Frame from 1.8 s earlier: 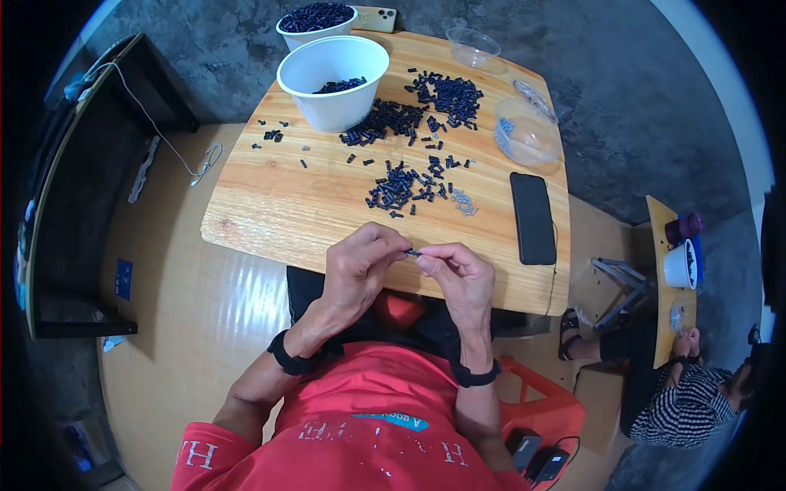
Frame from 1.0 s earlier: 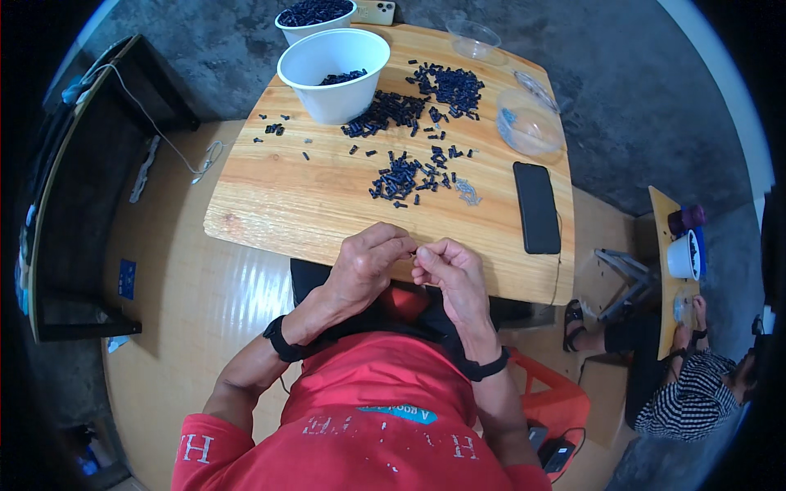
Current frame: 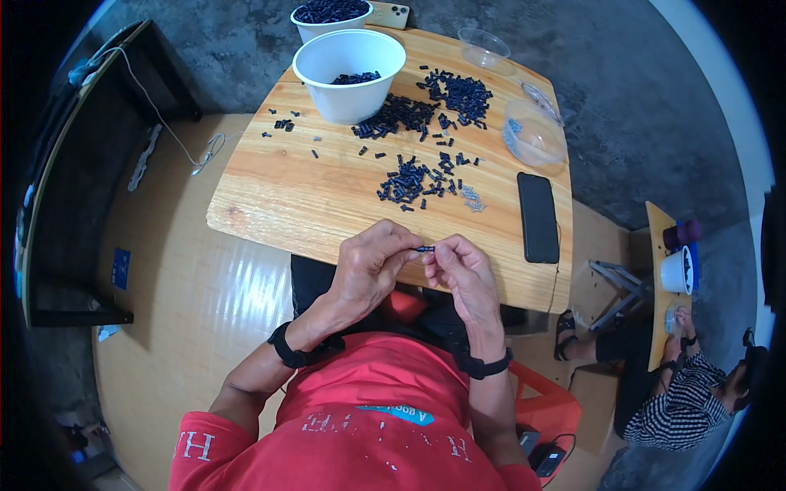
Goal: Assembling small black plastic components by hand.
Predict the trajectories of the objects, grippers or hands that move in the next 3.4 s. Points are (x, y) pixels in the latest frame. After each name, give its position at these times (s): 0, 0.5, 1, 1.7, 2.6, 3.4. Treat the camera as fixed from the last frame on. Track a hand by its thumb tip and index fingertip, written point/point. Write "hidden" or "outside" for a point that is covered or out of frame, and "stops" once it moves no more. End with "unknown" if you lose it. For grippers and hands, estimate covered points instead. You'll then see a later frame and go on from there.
small black plastic sleeve: (421, 249) (423, 255) (422, 268) (431, 280) (431, 312) hidden
small black plastic pin: (431, 249) (429, 256) (427, 270) (435, 282) hidden hidden
left hand: (409, 254)/(417, 244) (409, 258)/(421, 252) (408, 274)/(424, 264) (426, 289)/(436, 275) (432, 315)/(440, 304) (369, 187)/(373, 177)
right hand: (438, 249)/(431, 253) (438, 250)/(432, 252) (430, 269)/(434, 234) (439, 288)/(435, 235) (441, 310)/(443, 287) (533, 318)/(542, 309)

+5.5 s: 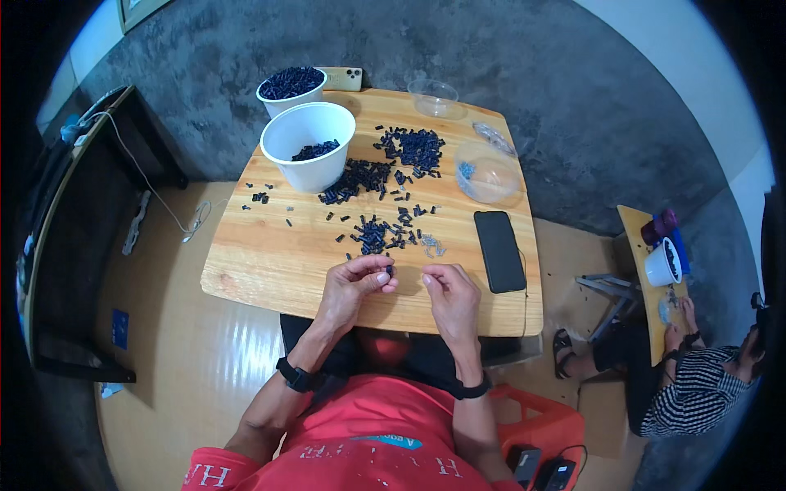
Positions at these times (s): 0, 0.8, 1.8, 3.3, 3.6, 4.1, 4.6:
small black plastic sleeve: (389, 271) (393, 278) hidden (386, 294) (387, 292) (388, 300) (388, 305)
left hand: (384, 274)/(388, 261) (384, 278)/(385, 268) (388, 301)/(392, 290) (380, 300)/(386, 288) (382, 300)/(387, 289) (379, 302)/(387, 294) (377, 307)/(387, 300)
right hand: (427, 278)/(427, 272) (403, 289)/(405, 280) (400, 295)/(403, 294) (399, 293)/(395, 289) (404, 291)/(398, 288) (399, 295)/(396, 292) (398, 304)/(395, 303)

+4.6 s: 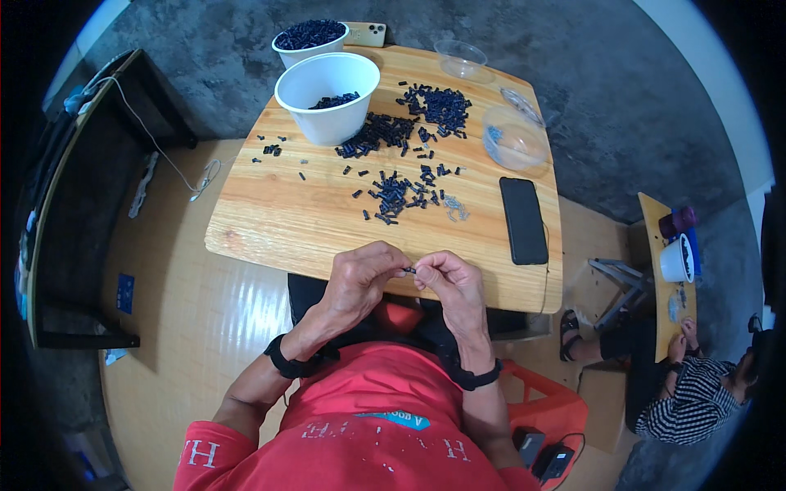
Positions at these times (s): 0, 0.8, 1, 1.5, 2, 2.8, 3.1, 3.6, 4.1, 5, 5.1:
small black plastic sleeve: (408, 270) (412, 258) (411, 261) (414, 268) (413, 270) (415, 277) (412, 277) (407, 280) (443, 292) (572, 319) hidden
left hand: (395, 271)/(407, 264) (403, 265)/(409, 254) (404, 267)/(410, 255) (403, 270)/(411, 262) (398, 281)/(410, 261) (407, 284)/(416, 266) (405, 282)/(412, 270) (403, 284)/(411, 272) (413, 284)/(418, 260) (358, 216)/(364, 205) (365, 218)/(370, 208)
right hand: (418, 269)/(414, 268) (428, 255)/(419, 252) (426, 261)/(419, 254) (426, 267)/(422, 264) (424, 267)/(412, 254) (432, 276)/(416, 249) (424, 278)/(413, 253) (419, 278)/(411, 256) (456, 298)/(458, 274) (564, 329)/(572, 324) (566, 323)/(574, 315)

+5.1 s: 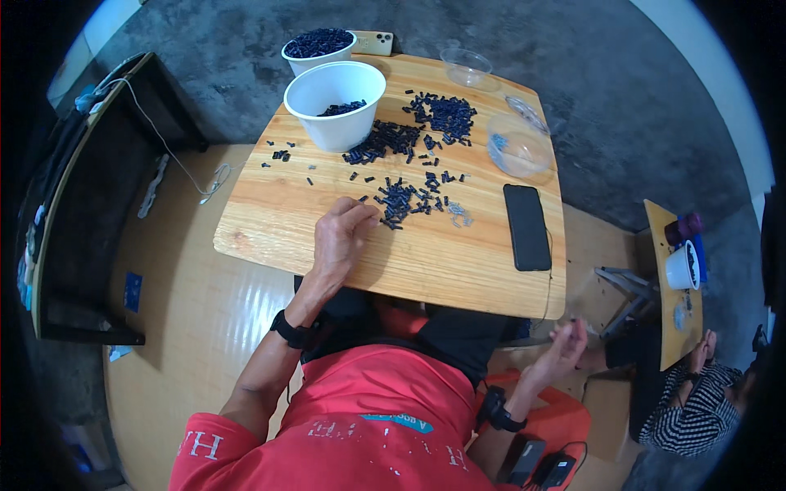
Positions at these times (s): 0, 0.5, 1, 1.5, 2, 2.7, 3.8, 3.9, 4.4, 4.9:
tiny metal spring: hidden hidden hidden hidden hidden hidden hidden hidden (452, 239) (429, 257)
left hand: (370, 223)/(375, 213) (391, 234)/(394, 228) (275, 169)/(278, 165) (306, 176)/(315, 162) (304, 181)/(311, 174) (347, 215)/(353, 201) (371, 213)/(379, 202) (384, 207)/(391, 197) (395, 206)/(398, 199) (406, 257)/(411, 240)
right hand: (569, 329)/(578, 322) (451, 274)/(451, 268) unknown

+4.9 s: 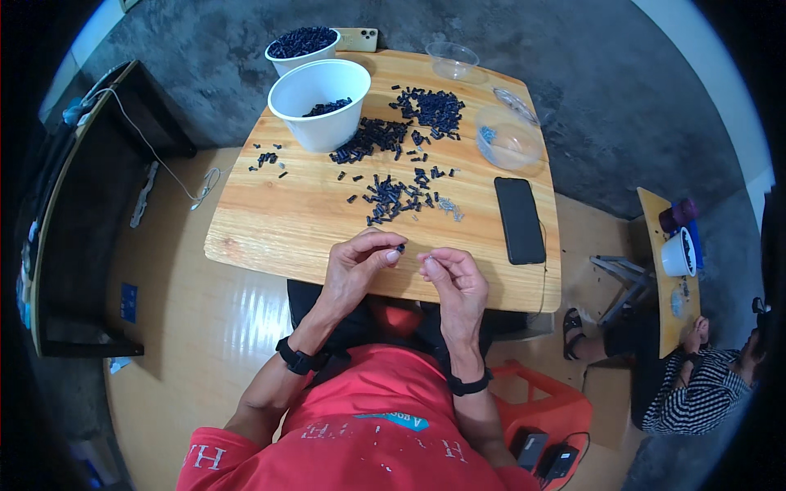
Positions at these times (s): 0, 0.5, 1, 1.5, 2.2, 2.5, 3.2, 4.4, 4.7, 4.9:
small black plastic sleeve: (400, 248) (409, 259) (416, 264) (406, 267) (377, 240) (367, 234) (378, 243) (333, 212) (301, 171) (281, 170)
tiny metal spring: (421, 255) (419, 261) (419, 265) (402, 253) (380, 239) (369, 234) (379, 242) hidden hidden hidden
left hand: (397, 257)/(402, 239) (403, 268)/(409, 255) (409, 271)/(416, 260) (402, 273)/(406, 264) (372, 247)/(375, 239) (363, 242)/(365, 233) (374, 248)/(376, 239) (330, 219)/(333, 210) (301, 176)/(303, 168) (283, 182)/(282, 173)
right hand: (432, 262)/(432, 249) (423, 270)/(426, 257) (426, 271)/(427, 262) (412, 281)/(413, 264) (414, 247)/(413, 234) (394, 224)/(394, 219) (388, 245)/(390, 238) (426, 262)/(424, 257) stops

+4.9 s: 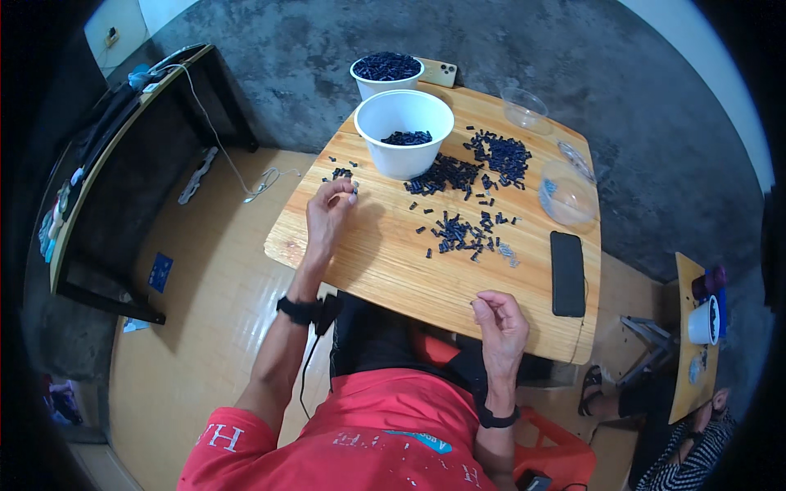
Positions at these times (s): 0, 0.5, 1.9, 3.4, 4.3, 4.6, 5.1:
small black plastic sleeve: (355, 187) (447, 304) (460, 307) (458, 316) (445, 321) (442, 320) (438, 319)
small black plastic pin: (473, 303) (462, 314) (467, 310) (464, 320) hidden hidden hidden
left hand: (355, 198)/(355, 189) (441, 310)/(447, 301) (449, 311)/(458, 301) (453, 321)/(465, 305) (432, 324)/(448, 313) (431, 326)/(448, 316) (429, 320)/(440, 312)
right hand: (477, 304)/(479, 298) (465, 323)/(469, 314) (474, 312)/(468, 306) (473, 319)/(462, 294) (447, 321)/(451, 313) (446, 323)/(451, 315) (451, 320)/(444, 303)

